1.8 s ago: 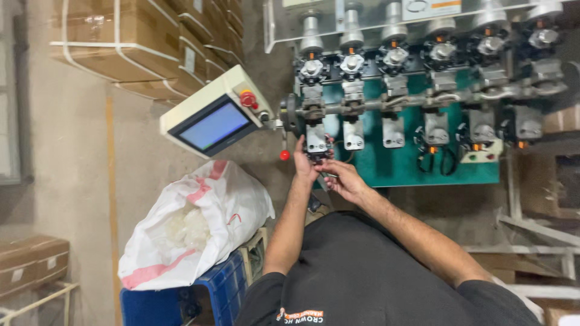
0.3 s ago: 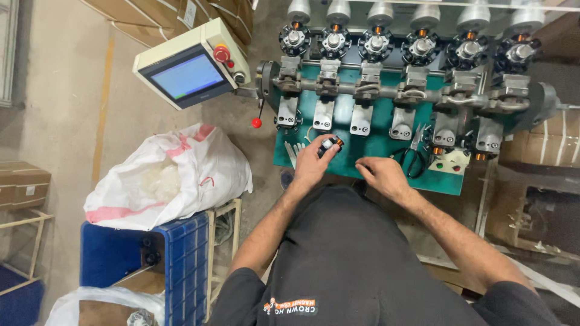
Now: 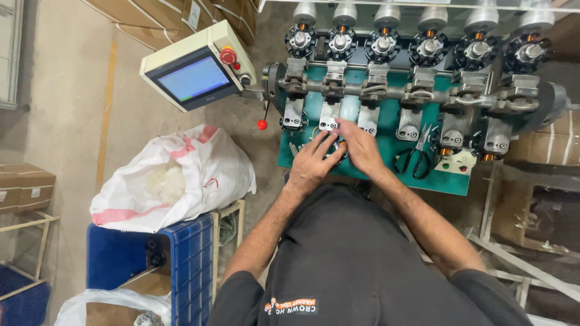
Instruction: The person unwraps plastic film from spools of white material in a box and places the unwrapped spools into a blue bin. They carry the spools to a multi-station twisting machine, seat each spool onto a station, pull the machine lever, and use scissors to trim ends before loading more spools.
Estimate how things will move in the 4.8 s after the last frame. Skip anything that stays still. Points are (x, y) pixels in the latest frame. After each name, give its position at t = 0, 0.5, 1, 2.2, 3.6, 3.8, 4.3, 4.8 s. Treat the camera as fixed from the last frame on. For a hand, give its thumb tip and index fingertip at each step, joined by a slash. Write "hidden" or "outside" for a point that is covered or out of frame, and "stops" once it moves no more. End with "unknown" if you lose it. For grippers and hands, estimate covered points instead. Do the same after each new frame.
black stator with copper coil: (337, 148) (328, 166) (320, 151) (288, 178) (333, 157) (336, 143) stops
black stator with copper coil: (446, 145) (446, 145) (446, 145) (446, 145) (446, 145) (446, 145) (440, 153) (389, 171)
left hand: (335, 158)/(344, 142) (323, 149)/(330, 153) (309, 139)/(322, 138) (295, 183)/(289, 167) (330, 149)/(331, 143) (349, 138)/(352, 133) (437, 117)/(442, 118) (383, 174)/(390, 162)
right hand: (346, 128)/(338, 125) (337, 150)/(334, 144) (333, 145)/(331, 137) (308, 157)/(308, 162) (340, 153)/(339, 151) (370, 162)/(366, 160) (466, 126)/(437, 141) (395, 148)/(383, 156)

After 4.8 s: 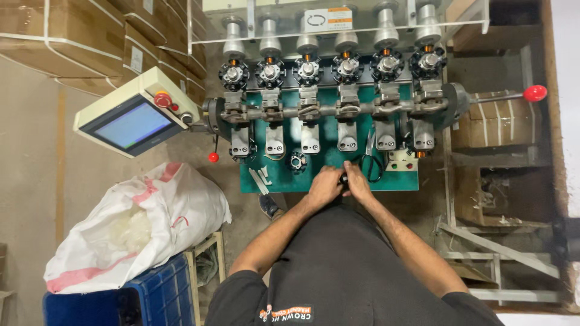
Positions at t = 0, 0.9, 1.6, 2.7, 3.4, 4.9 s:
black stator with copper coil: (343, 180) (267, 175) (233, 191) (268, 195) (269, 185) hidden
white insulation strip: (265, 171) (265, 171) (265, 171) (272, 160) (281, 172) hidden
left hand: (341, 183)/(346, 171) (254, 164)/(276, 165) (236, 187)/(239, 185) (275, 203)/(273, 182) (279, 184)/(279, 168) (391, 156)/(387, 147)
right hand: (346, 158)/(339, 167) (280, 167)/(280, 163) (277, 187)/(277, 193) (290, 164)/(294, 172) (289, 172)/(292, 165) (433, 149)/(426, 149)

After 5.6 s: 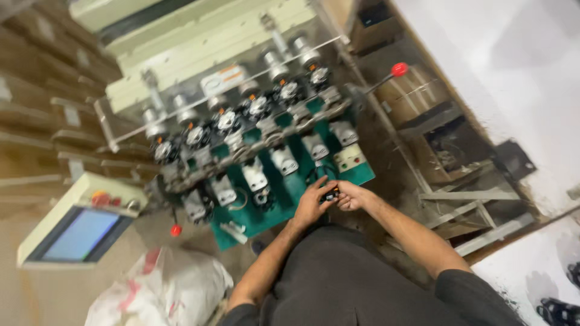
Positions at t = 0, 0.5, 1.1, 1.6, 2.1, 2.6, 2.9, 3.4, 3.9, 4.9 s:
black stator with copper coil: (330, 193) (265, 215) (243, 234) (234, 232) (216, 225) (203, 260) (218, 267) (218, 260) (224, 237) (253, 194)
white insulation strip: (237, 226) (237, 226) (237, 226) (237, 226) (237, 226) (237, 226) (237, 226) (238, 227) (247, 218) hidden
left hand: (335, 201)/(334, 183) (263, 200)/(274, 199) (245, 215)/(258, 212) (231, 216)/(247, 212) (235, 214)/(231, 208) (216, 253)/(218, 250) (232, 260)/(234, 258) (244, 259)/(229, 249) (236, 232)/(242, 220) (262, 188)/(255, 179)
right hand: (321, 182)/(330, 194) (282, 203)/(277, 199) (251, 208)/(248, 204) (255, 212)/(250, 209) (246, 230)/(243, 227) (251, 234)/(254, 239) (246, 223)/(246, 239) (241, 227)/(242, 231) (254, 214)/(259, 214) (268, 194)/(277, 196)

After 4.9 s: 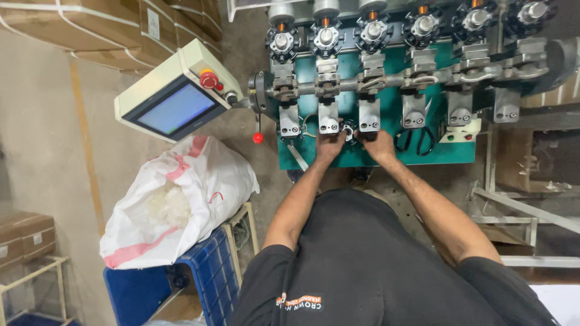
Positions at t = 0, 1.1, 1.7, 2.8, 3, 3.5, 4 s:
black stator with copper coil: (350, 136) (501, 271) (537, 321) hidden hidden hidden hidden
black stator with copper coil: (349, 132) (527, 278) outside hidden hidden hidden hidden
left hand: (350, 126)/(346, 112) (301, 107)/(295, 91) (341, 123)/(338, 105) (286, 220)/(270, 219) (278, 256)/(269, 257) (255, 307)/(254, 305) outside
right hand: (350, 133)/(356, 138) (533, 274)/(522, 273) outside (343, 163)/(342, 164) (309, 195)/(310, 196) (277, 202)/(280, 202) (190, 259)/(194, 256)

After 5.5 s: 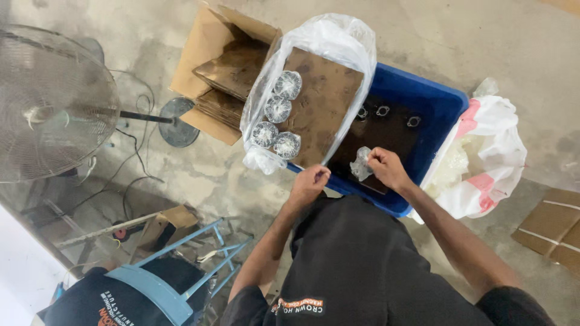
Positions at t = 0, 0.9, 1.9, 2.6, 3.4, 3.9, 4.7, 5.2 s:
round black spool in plastic film: (287, 85) (287, 85) (314, 101) hidden hidden hidden hidden hidden
round black spool in plastic film: (277, 110) (277, 110) (277, 110) (278, 108) (335, 122) hidden hidden hidden
round black spool in plastic film: (286, 145) (286, 145) (286, 145) (286, 145) (286, 145) (286, 145) (289, 144) (339, 151)
bunch of crumpled clear plastic film: (362, 164) (373, 183) (353, 170) (376, 178) (354, 158) (375, 184) (362, 182) (367, 176)
left hand: (330, 175)/(329, 172) (358, 161)/(358, 157) (307, 104)/(306, 104) (293, 122)/(290, 122) (307, 118)/(307, 122) (320, 171)/(317, 172) (285, 144)/(287, 147) (332, 170)/(332, 170)
right hand: (368, 159)/(369, 162) (378, 176)/(378, 172) (354, 126)/(344, 130) (372, 161)/(373, 161) (352, 119)/(340, 117) (372, 163)/(374, 163) (341, 159)/(340, 153) (358, 145)/(352, 147)

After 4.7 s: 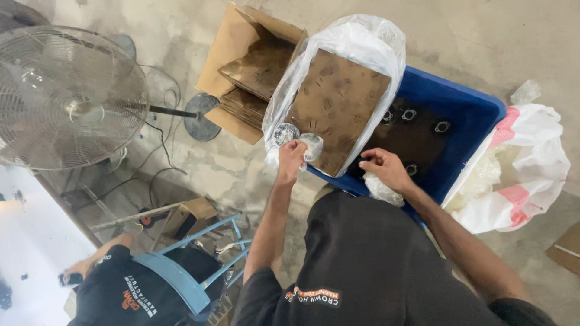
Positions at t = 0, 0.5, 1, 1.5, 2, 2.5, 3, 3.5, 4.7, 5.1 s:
round black spool in plastic film: (310, 147) (360, 157) hidden hidden hidden hidden hidden hidden hidden hidden
round black spool in plastic film: (285, 135) (285, 135) (290, 134) (302, 136) (361, 157) (366, 160) hidden hidden hidden hidden
bunch of crumpled clear plastic film: (383, 188) (389, 182) (405, 184) (378, 182) (384, 184) (393, 185) (396, 185) (403, 182) (488, 169) (484, 173)
left hand: (306, 145)/(308, 149) (353, 176)/(353, 176) (290, 134)/(284, 135) (294, 138)/(295, 139) (346, 163)/(344, 164) (349, 166)/(348, 168) (343, 170)/(337, 169) (378, 145)/(382, 142) (357, 157)/(361, 141) (337, 157)/(340, 143)
right hand: (362, 164)/(362, 158) (381, 150)/(374, 152) (395, 161)/(396, 164) (367, 152)/(363, 157) (379, 152)/(371, 154) (387, 153)/(376, 155) (393, 163)/(390, 163) (392, 159)/(393, 159) (512, 173)/(505, 171) (478, 185)/(480, 179)

